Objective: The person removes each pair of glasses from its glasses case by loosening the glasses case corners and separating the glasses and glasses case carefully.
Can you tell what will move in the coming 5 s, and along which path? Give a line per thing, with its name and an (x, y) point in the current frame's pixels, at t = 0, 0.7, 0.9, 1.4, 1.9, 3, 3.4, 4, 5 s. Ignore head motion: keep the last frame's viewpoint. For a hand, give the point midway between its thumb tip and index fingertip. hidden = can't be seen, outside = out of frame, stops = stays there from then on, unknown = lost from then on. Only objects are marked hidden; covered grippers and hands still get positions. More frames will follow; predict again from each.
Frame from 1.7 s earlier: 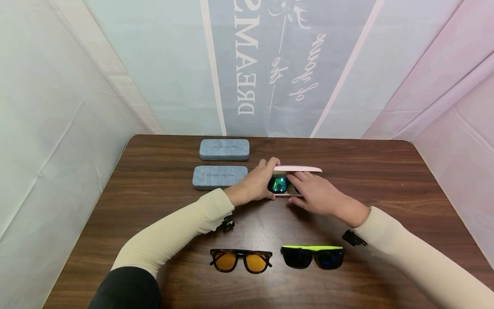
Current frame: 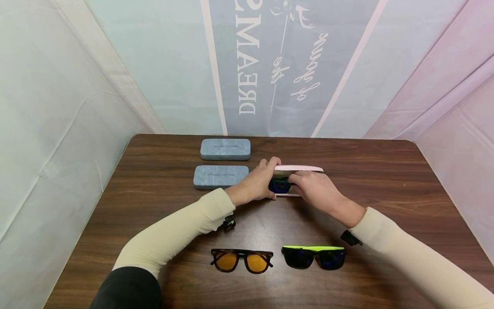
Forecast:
sunglasses with green-blue mirrored lenses: (293, 185) (294, 185) (295, 184) (297, 185) (302, 190) (297, 223) (296, 230) stops
right hand: (296, 188) (298, 188) (300, 188) (302, 188) (306, 192) (301, 223) (300, 229) (302, 233) (298, 225)

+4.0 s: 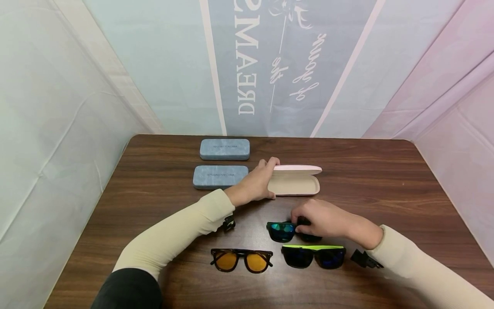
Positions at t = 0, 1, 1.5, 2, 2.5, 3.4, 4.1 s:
right hand: (301, 232) (297, 224) (296, 218) (293, 205) (296, 192) (305, 166) (303, 164)

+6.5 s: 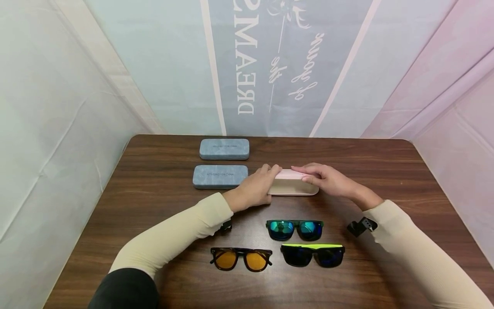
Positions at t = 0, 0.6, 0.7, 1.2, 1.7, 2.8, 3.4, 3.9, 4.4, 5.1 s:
pink glasses case: (293, 182) (293, 183) (293, 183) (293, 184) (294, 184) (293, 184) (293, 183) (293, 183) (293, 181) (292, 167)
left hand: (280, 185) (278, 185) (279, 185) (276, 189) (276, 190) (283, 189) (283, 189) (284, 189) (283, 186) (284, 169)
right hand: (302, 173) (302, 176) (303, 177) (302, 184) (303, 187) (305, 185) (305, 185) (305, 184) (304, 182) (305, 168)

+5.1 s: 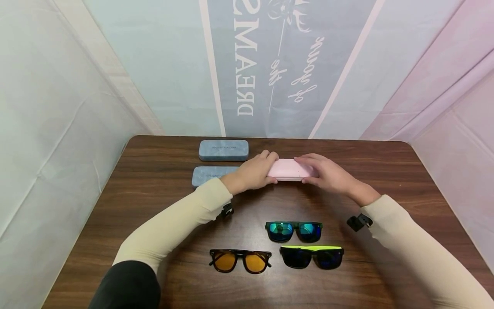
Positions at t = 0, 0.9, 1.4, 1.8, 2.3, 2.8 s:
pink glasses case: (291, 169) (285, 156) (285, 154) stops
left hand: (283, 171) (280, 157) (280, 155) stops
right hand: (304, 170) (300, 155) (299, 152) stops

